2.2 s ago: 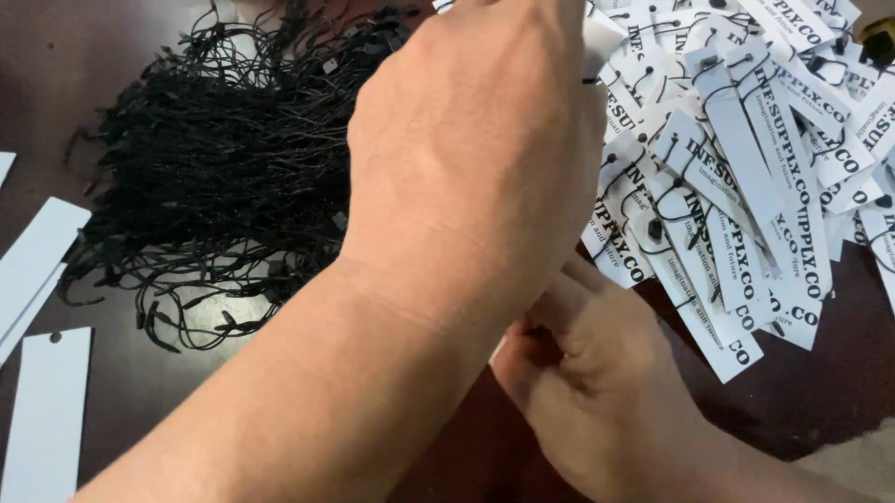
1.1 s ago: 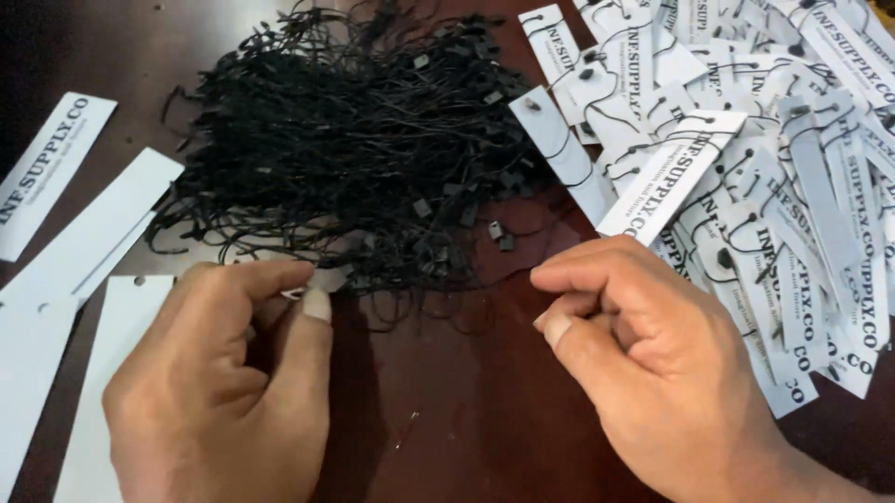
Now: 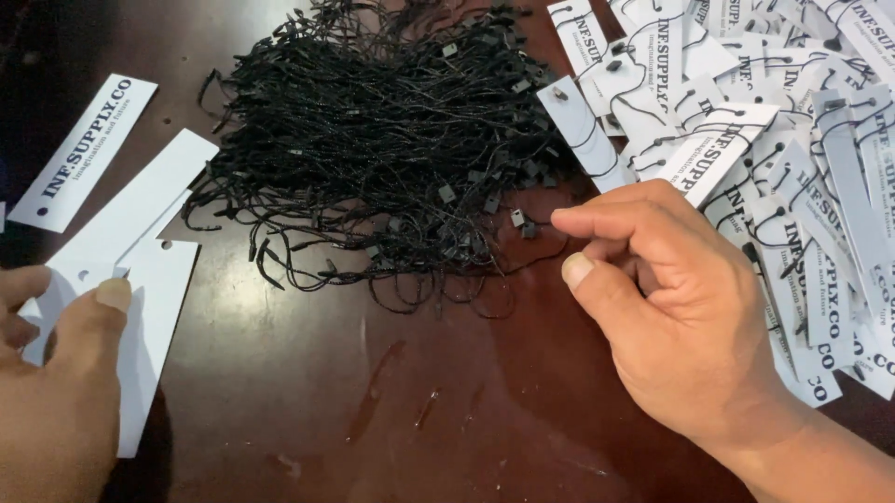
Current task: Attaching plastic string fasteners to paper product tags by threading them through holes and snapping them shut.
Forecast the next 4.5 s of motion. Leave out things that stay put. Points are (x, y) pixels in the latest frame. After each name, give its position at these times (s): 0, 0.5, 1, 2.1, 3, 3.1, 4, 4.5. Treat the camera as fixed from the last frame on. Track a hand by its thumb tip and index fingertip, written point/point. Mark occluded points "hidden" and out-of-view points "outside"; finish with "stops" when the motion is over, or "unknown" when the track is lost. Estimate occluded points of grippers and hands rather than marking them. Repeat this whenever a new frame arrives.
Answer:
white paper product tag: (44, 293) (32, 277) (328, 261) (334, 300) (386, 286) (390, 279) stops
right hand: (579, 257)/(557, 228) (574, 258)/(547, 240) (560, 264)/(538, 230) (496, 267)/(478, 233) (507, 249)/(458, 243) (500, 257)/(477, 268) (537, 225)/(542, 249) (482, 249)/(485, 226)

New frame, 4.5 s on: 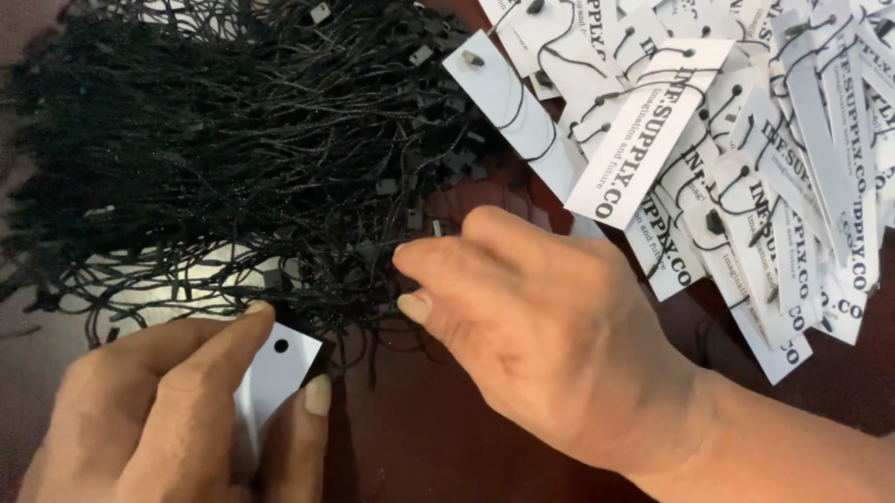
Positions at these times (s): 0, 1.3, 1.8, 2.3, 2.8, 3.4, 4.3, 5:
white paper product tag: (271, 380) (271, 385) (271, 383) (264, 384) (265, 384) (264, 385) (383, 348) hidden
black string fastener: hidden hidden hidden (447, 267) (453, 252) (448, 249) (451, 242) (553, 218)
left hand: (312, 384)/(264, 298) (309, 378)/(267, 308) (312, 373)/(266, 302) (319, 389)/(253, 300) (317, 379)/(260, 302) (315, 386)/(254, 303) (383, 361)/(360, 275) (434, 218)/(444, 217)
right hand: (407, 292)/(405, 263) (452, 258)/(470, 292) (436, 283)/(472, 292) (471, 265)/(497, 287) (478, 254)/(478, 270) (488, 250)/(464, 247) (522, 261)/(483, 240) (692, 231)/(661, 216)

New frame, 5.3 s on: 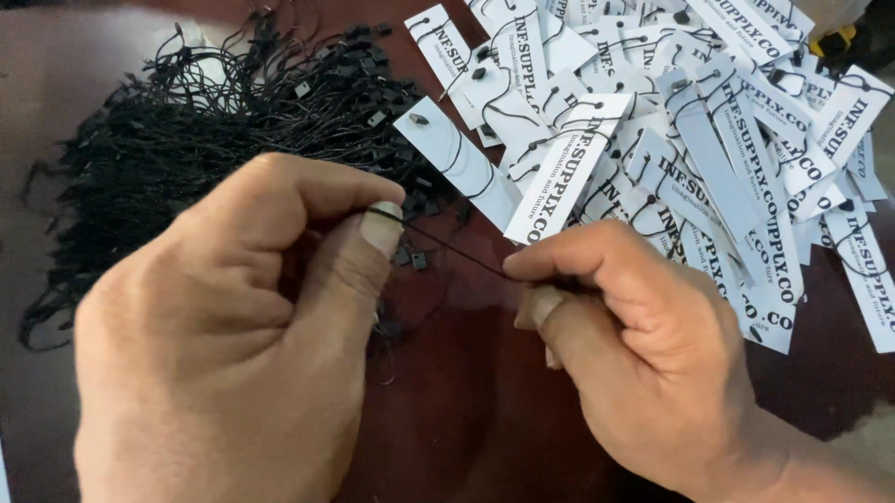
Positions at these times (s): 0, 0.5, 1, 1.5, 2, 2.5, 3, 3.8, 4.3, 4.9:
white paper product tag: hidden hidden hidden hidden (259, 412) (259, 412) (259, 412) (229, 329) (458, 270) (469, 310)
black string fastener: (459, 251) (470, 274) (481, 295) (449, 299) (446, 312) (443, 326) (470, 282) (445, 295) (456, 282) (471, 266)
left hand: (426, 170)/(434, 178) (449, 211)/(459, 209) (377, 250)/(384, 243) (346, 290)/(347, 275) (470, 309)/(464, 291) (417, 332)/(401, 304) (106, 412)/(116, 374) (327, 349)/(250, 300) (440, 332)/(410, 232) (459, 358)/(475, 265)
right hand: (566, 269)/(543, 263) (561, 288)/(543, 294) (551, 262)/(540, 281) (540, 283)/(535, 309) (545, 300)/(515, 339) (450, 328)/(450, 340) (470, 264)/(479, 286) (463, 296)/(474, 314) (462, 289)/(467, 301) (483, 261)/(491, 278)

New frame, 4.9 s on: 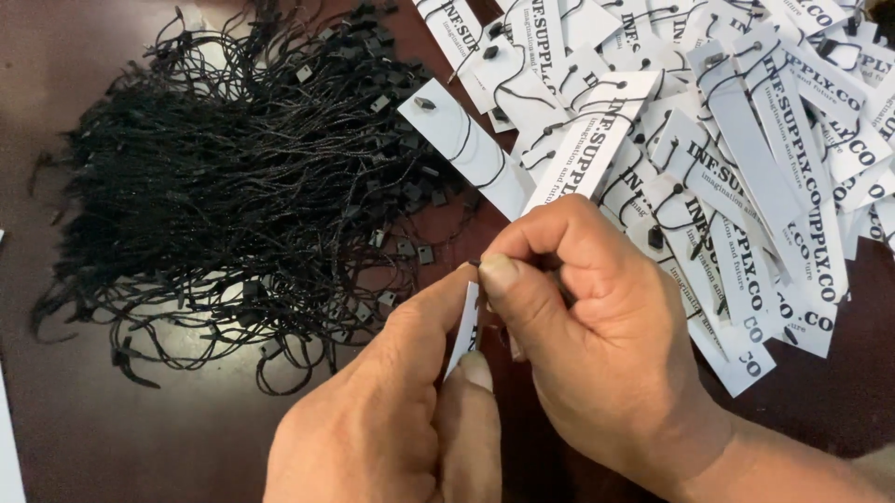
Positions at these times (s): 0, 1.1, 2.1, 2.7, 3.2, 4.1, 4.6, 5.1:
white paper product tag: (464, 333) (480, 425) (474, 401) (536, 398) (513, 355) (508, 377) (578, 321) (621, 313)
black string fastener: (477, 267) hidden hidden (469, 273) (429, 264) (429, 312) (355, 270) (418, 253)
left hand: (463, 365)/(481, 265) (439, 312)/(459, 290) (453, 303)/(449, 298) (454, 279)/(428, 314) (458, 324)/(423, 278) (361, 332)/(360, 346) (249, 334)/(269, 365) (270, 313)/(293, 349)
right hand: (490, 262)/(498, 279) (466, 293)/(474, 314) (472, 297)/(478, 312) (475, 299)/(450, 298) (498, 272)/(486, 278) (503, 287)/(490, 277) (526, 199)/(527, 209) (577, 210)/(547, 186)

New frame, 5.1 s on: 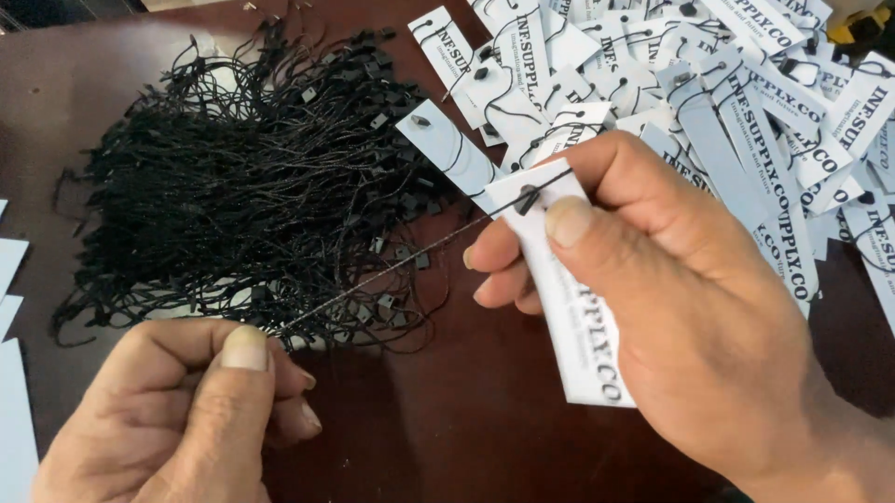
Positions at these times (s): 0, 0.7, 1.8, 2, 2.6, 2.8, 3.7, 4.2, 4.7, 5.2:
white paper product tag: (573, 293) (533, 306) (510, 346) (503, 326) (440, 332) (437, 321) (422, 348) (390, 383) (368, 370) (373, 365)
black string fastener: (413, 258) (401, 286) (415, 318) (419, 316) (390, 328) (394, 303) (393, 313) (357, 372) (342, 363) (349, 360)
left hand: (277, 315)/(297, 350) (247, 319)/(272, 357) (323, 373)/(327, 393) (328, 377)/(336, 395) (332, 373)/(333, 389) (332, 363)/(337, 379) (359, 371)/(349, 390) (342, 409)/(341, 436) (380, 386)/(384, 381) (371, 369)/(361, 393)
right hand: (553, 217)/(528, 196) (543, 265)/(492, 218) (513, 303)/(494, 292) (500, 279)/(480, 286) (448, 302)/(407, 302) (449, 281)/(403, 272) (432, 327)/(395, 288) (377, 459)/(343, 354) (396, 417)/(377, 372) (390, 419)/(388, 382)

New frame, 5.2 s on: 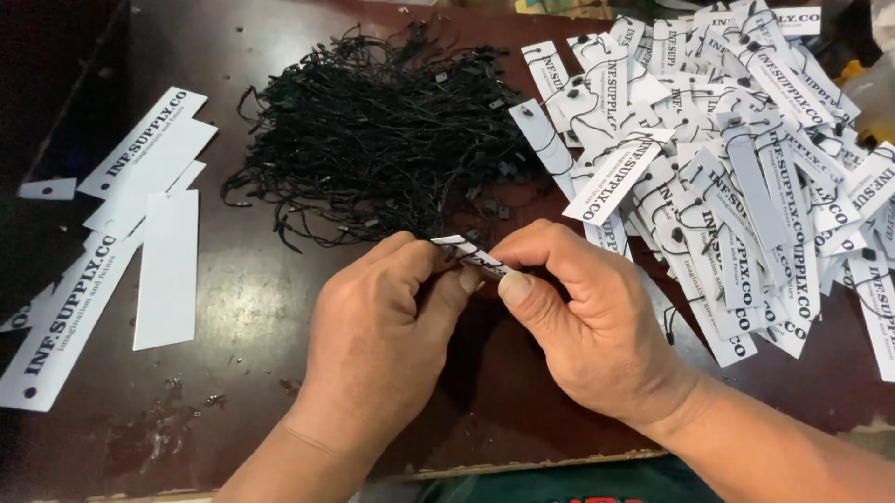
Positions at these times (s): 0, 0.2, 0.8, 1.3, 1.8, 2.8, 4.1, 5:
white paper product tag: (478, 260) (480, 262) (475, 266) (488, 270) (459, 276) (455, 275) hidden hidden
black string fastener: (461, 251) (463, 250) (458, 241) (455, 245) (444, 271) (432, 261) hidden hidden
left hand: (466, 272)/(451, 292) (467, 274)/(449, 295) (447, 267)/(431, 295) (458, 277)/(445, 302) (480, 284)/(449, 282) (453, 268)/(440, 273) (454, 285)/(445, 236) (464, 289)/(454, 295)
right hand: (504, 278)/(492, 269) (504, 281)/(491, 271) (493, 271)/(504, 240) (468, 291)/(474, 229) (483, 297)/(463, 274) (490, 293)/(457, 267) unknown

